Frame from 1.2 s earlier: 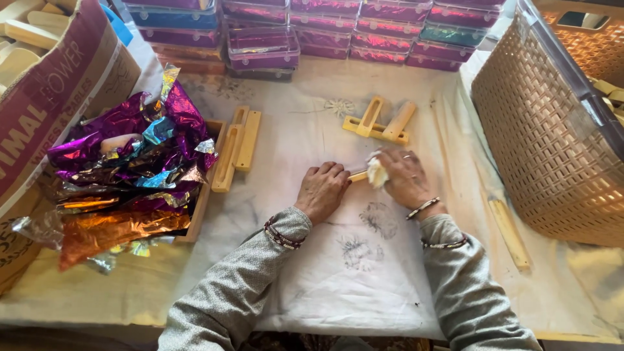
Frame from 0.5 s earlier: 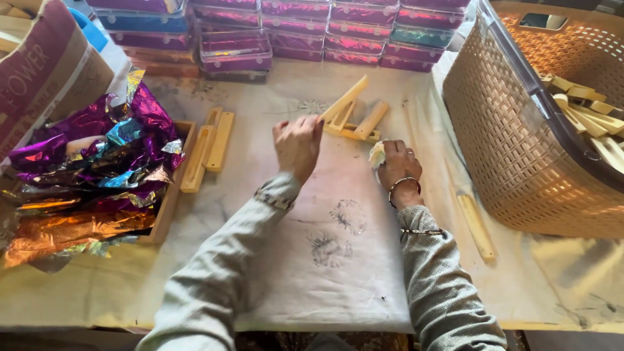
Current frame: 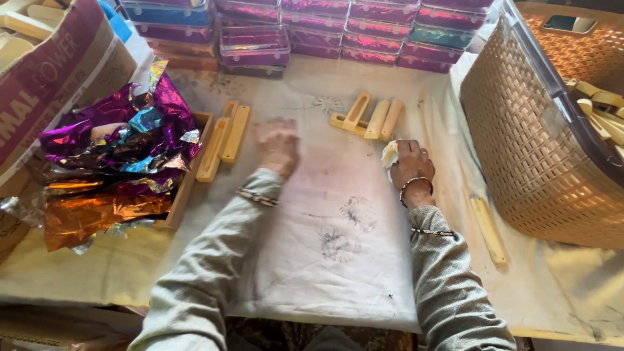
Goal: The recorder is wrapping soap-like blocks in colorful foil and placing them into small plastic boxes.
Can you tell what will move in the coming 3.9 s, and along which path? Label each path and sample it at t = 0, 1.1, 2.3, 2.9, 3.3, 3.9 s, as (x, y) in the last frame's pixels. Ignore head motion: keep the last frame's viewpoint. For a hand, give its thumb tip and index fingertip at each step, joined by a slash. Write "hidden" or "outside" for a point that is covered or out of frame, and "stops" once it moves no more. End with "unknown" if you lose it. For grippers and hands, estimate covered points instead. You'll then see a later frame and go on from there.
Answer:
white wiping cloth: (389, 154) (390, 149) (384, 158) (375, 159) (330, 172) (384, 154)
pale yellow slotted bar: (213, 149) (345, 167) (343, 163) (342, 166) (347, 160) (345, 154)
left hand: (290, 139)/(292, 120) (331, 183)/(321, 167) (328, 168)/(326, 163) (334, 183)/(325, 168) (324, 168)/(324, 158) (326, 160)/(319, 157)
right hand: (397, 161)/(399, 143) (396, 158)/(396, 139) (387, 163)/(387, 145) (376, 166)/(374, 146) (337, 178)/(331, 150) (389, 163)/(391, 145)

